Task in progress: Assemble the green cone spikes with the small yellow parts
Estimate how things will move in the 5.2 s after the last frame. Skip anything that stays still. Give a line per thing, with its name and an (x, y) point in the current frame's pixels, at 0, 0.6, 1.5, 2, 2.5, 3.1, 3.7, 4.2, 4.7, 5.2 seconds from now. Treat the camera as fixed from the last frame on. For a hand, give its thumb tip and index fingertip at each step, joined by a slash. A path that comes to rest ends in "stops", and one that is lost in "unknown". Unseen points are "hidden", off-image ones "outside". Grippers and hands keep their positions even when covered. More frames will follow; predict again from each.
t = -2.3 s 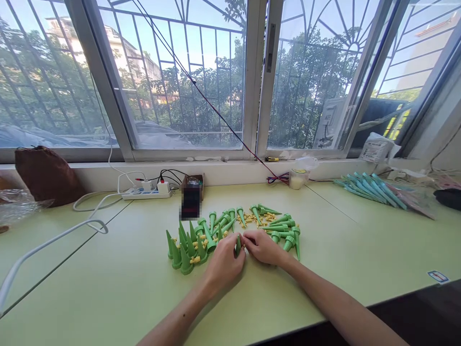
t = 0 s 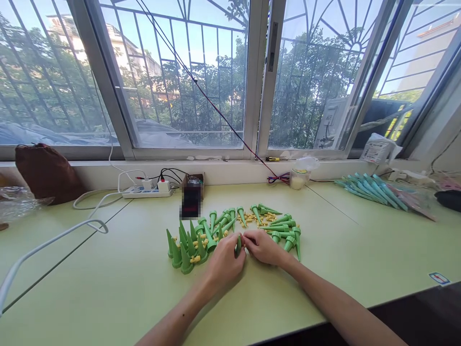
green cone spike: (238, 245) (239, 245) (240, 246) (240, 245) (236, 240) (236, 241) (234, 238) stops
left hand: (242, 247)/(244, 252) (242, 247)/(244, 251) (243, 248)/(243, 254) (244, 247)/(246, 252) (241, 239)/(244, 243) (242, 241)/(244, 244) (240, 238)/(242, 240) stops
right hand: (243, 239)/(251, 248) (243, 238)/(251, 247) (244, 239)/(252, 248) (242, 237)/(250, 247) (241, 234)/(244, 243) (242, 230)/(251, 246) (242, 233)/(249, 243) (240, 236)/(242, 238) (241, 234)/(249, 246) (240, 236)/(241, 242)

